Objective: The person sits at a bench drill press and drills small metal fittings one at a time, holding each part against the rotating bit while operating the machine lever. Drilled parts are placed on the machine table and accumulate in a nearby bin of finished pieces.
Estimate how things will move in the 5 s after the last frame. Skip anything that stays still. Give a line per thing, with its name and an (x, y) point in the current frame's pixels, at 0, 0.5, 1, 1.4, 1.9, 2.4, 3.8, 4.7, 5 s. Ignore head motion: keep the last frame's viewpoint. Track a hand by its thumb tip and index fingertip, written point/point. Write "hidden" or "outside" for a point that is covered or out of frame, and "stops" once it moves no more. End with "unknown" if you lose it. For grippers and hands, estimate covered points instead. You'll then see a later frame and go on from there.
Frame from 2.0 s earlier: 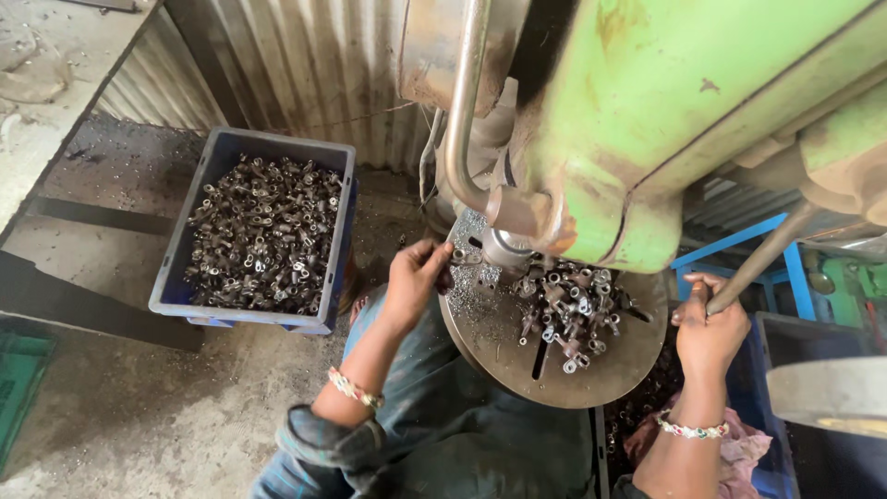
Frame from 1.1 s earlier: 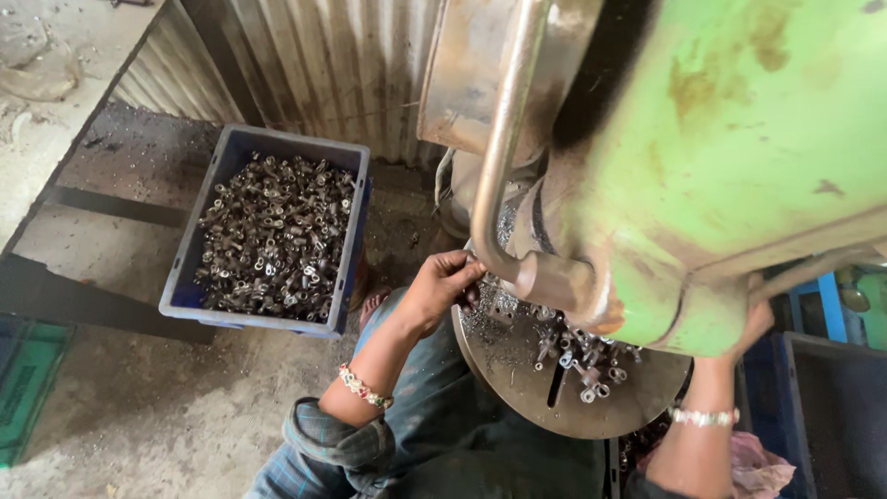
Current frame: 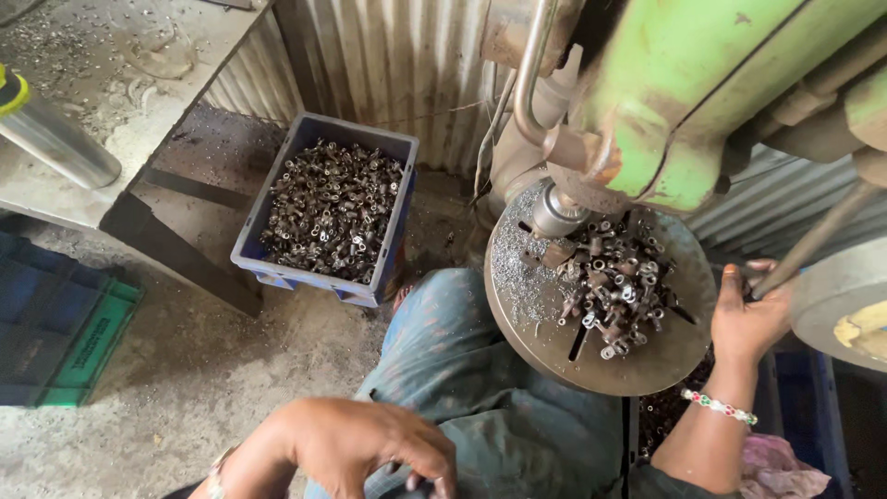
light blue keypad phone: hidden hidden (408, 326) (433, 326) (441, 329) (452, 332) (737, 331) hidden hidden
steel drill press feed lever: (811, 241) (839, 209) (851, 205) (845, 214) (844, 215) (844, 210) hidden hidden hidden
left hand: outside outside (369, 291)/(412, 277) (451, 352)/(420, 262) (459, 352)/(433, 263) (469, 354)/(447, 269) (771, 333)/(796, 296) (789, 284)/(817, 280) (795, 285)/(802, 296)
right hand: (727, 269)/(749, 272) (728, 268)/(755, 267) (732, 268)/(764, 266) (731, 268)/(759, 266) (731, 269)/(762, 265) (729, 265)/(760, 262) (780, 305)/(818, 286) outside outside/(480, 496)

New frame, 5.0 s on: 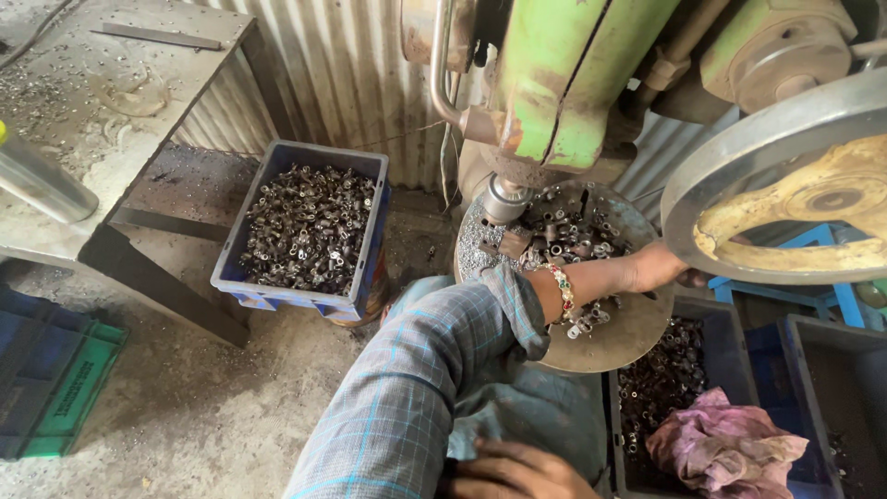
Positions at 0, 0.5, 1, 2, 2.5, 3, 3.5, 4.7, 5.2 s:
steel drill press feed lever: hidden hidden hidden (748, 188) (733, 206) (743, 197) (752, 189) (710, 217) (734, 197)
small metal fitting: hidden hidden (527, 265) (470, 233) (470, 224) (469, 224) (467, 228) (465, 224) hidden
left hand: (731, 248)/(741, 258) (720, 281)/(726, 265) (532, 294)/(538, 278) (467, 242)/(465, 227) (469, 224)/(475, 219) (470, 223)/(473, 221) (456, 212)/(455, 227) (452, 207)/(460, 211) (512, 303)/(506, 299)
right hand: outside/(459, 477) (736, 228)/(752, 210) (742, 221)/(734, 199) (677, 230)/(712, 220) (685, 220)/(683, 211) (687, 98)/(694, 85) (685, 273)/(700, 254) (683, 200)/(678, 199) (685, 262)/(699, 243)

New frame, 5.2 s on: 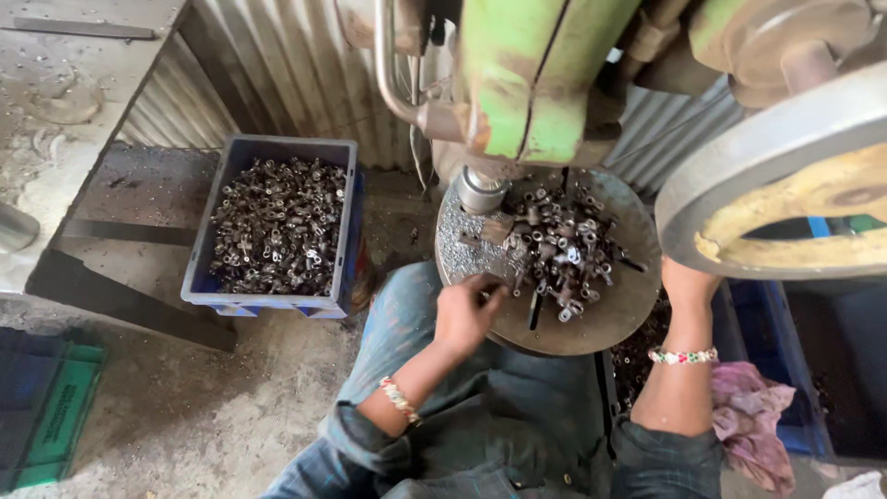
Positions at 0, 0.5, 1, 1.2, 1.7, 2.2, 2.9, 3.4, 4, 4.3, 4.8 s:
steel drill press feed lever: (725, 158) (752, 132) (728, 182) (729, 185) (697, 148) (714, 155) (729, 189) (737, 174) (746, 156) (751, 146) (759, 127)
small metal fitting: (492, 290) (495, 272) (447, 221) (461, 218) (458, 217) (452, 208) (455, 220) (458, 210) (448, 265) hidden hidden
left hand: (502, 289)/(496, 284) (508, 280)/(497, 271) (448, 216)/(448, 218) (459, 211)/(458, 212) (456, 215)/(454, 214) (443, 209)/(442, 209) (450, 204)/(450, 222) (459, 203)/(461, 218) (437, 250)/(444, 256) (553, 258)/(560, 217) (533, 283)/(543, 259)
right hand: (676, 229)/(690, 208) (681, 223)/(678, 218) (680, 218)/(676, 217) (680, 216)/(676, 214) (688, 123)/(687, 121) (680, 157)/(669, 161) (680, 224)/(676, 223) (683, 69)/(670, 81) (680, 249)/(703, 225) (666, 249)/(684, 227) (686, 224)/(679, 222)

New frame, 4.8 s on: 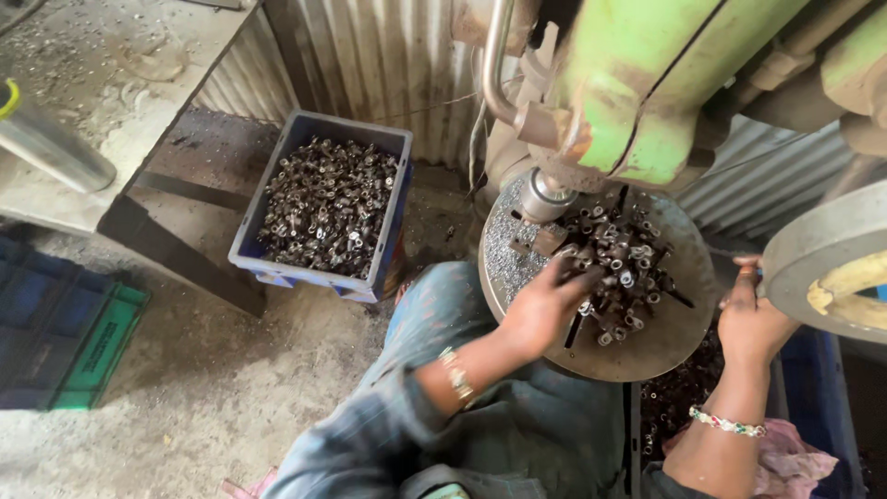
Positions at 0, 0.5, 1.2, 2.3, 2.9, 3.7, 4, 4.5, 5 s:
steel drill press feed lever: (851, 177) (813, 232) (785, 190) (805, 238) (812, 248) hidden hidden (809, 222) (812, 218)
small metal fitting: (577, 273) (507, 231) (501, 214) (506, 219) (506, 220) (507, 223) (517, 223) hidden hidden
small metal fitting: hidden (543, 315) (543, 315) (543, 315) (543, 315) (543, 315) (543, 315) (543, 315) (513, 269)
left hand: (576, 303)/(590, 279) (497, 235)/(499, 223) (500, 226)/(501, 200) (495, 204)/(495, 211) (500, 213)/(504, 204) (509, 219)/(518, 226) (516, 211)/(519, 223) (511, 284)/(510, 284) (524, 283)/(513, 264)
right hand: (749, 268)/(741, 264) (747, 262)/(744, 259) (751, 176)/(746, 174) (739, 269)/(734, 266) (743, 259)/(736, 257) (738, 160)/(742, 159) (741, 163)/(746, 160) (721, 247)/(743, 247) (728, 244)/(744, 244)

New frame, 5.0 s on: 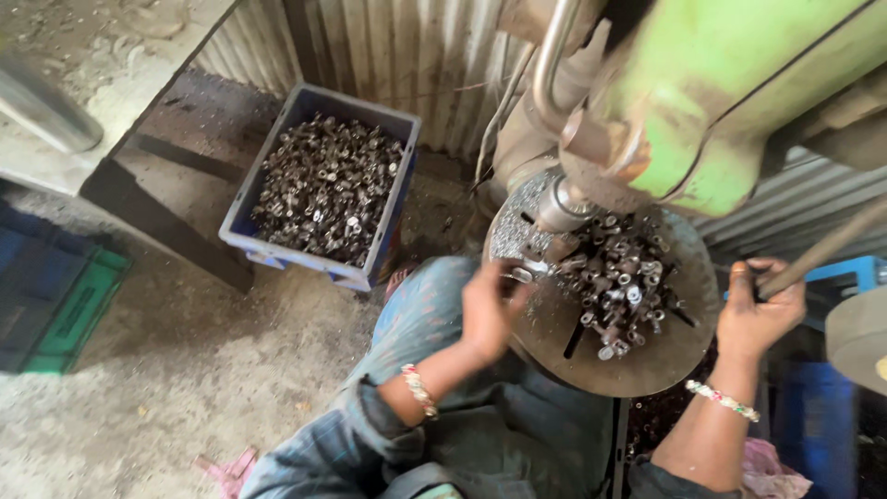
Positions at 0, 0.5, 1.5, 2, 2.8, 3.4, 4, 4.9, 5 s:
steel drill press feed lever: (825, 249) (832, 255) (830, 262) (829, 265) (825, 231) (824, 281) (830, 245) (830, 258) (831, 256)
small metal fitting: (520, 274) (515, 226) (524, 220) (511, 220) (519, 226) (503, 230) (411, 167) hidden hidden
left hand: (528, 289)/(518, 268) (509, 238)/(516, 210) (523, 221)/(523, 216) (502, 209)/(496, 224) (518, 220)/(515, 231) (493, 207)/(500, 217) (394, 170)/(403, 174) (557, 297)/(576, 267) (561, 293)/(579, 267)
right hand: (735, 266)/(752, 269) (741, 269)/(756, 273) (766, 139)/(770, 140) (750, 294)/(747, 287) (759, 211)/(756, 210) (739, 296)/(734, 280) (759, 305)/(748, 296) (752, 286)/(745, 286) (753, 286)/(746, 285)

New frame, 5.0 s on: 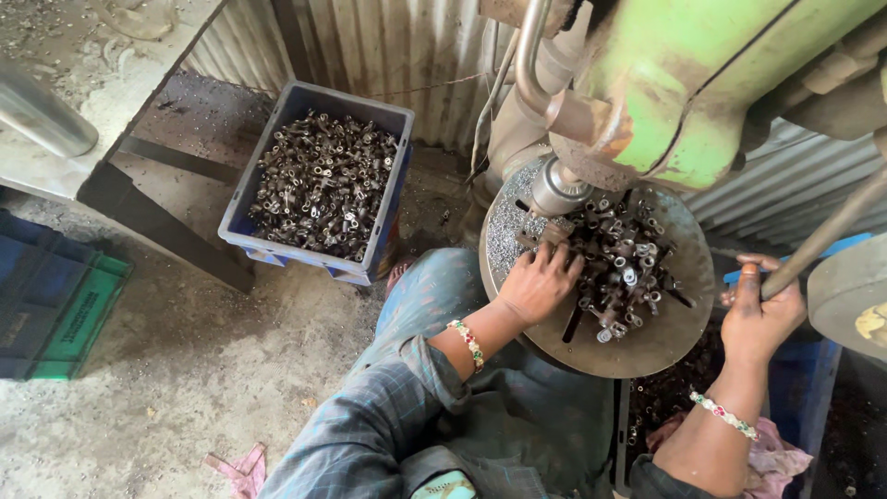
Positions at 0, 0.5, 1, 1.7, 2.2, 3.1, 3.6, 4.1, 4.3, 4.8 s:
steel drill press feed lever: (826, 233) (831, 237) (824, 245) (818, 218) (794, 173) (813, 251) (818, 186) (820, 232) (824, 231) (811, 229)
small metal fitting: hidden (514, 255) (505, 216) (520, 209) (510, 203) (511, 209) (519, 213) (521, 208) (496, 190) hidden
left hand: (560, 280)/(576, 253) (527, 261)/(521, 248) (494, 222)/(497, 212) (512, 209)/(523, 201) (515, 207)/(515, 205) (504, 201)/(491, 210) (518, 204)/(515, 214) (510, 194)/(511, 206) (477, 175)/(487, 179) (523, 286)/(521, 278)
right hand: (749, 265)/(742, 265) (750, 265)/(746, 265) (748, 272)/(747, 266) (749, 215)/(747, 213) (757, 161)/(757, 158) (735, 278)/(742, 270) (754, 158)/(755, 153) (732, 245)/(731, 245) (722, 267)/(758, 268) (719, 255)/(745, 262)

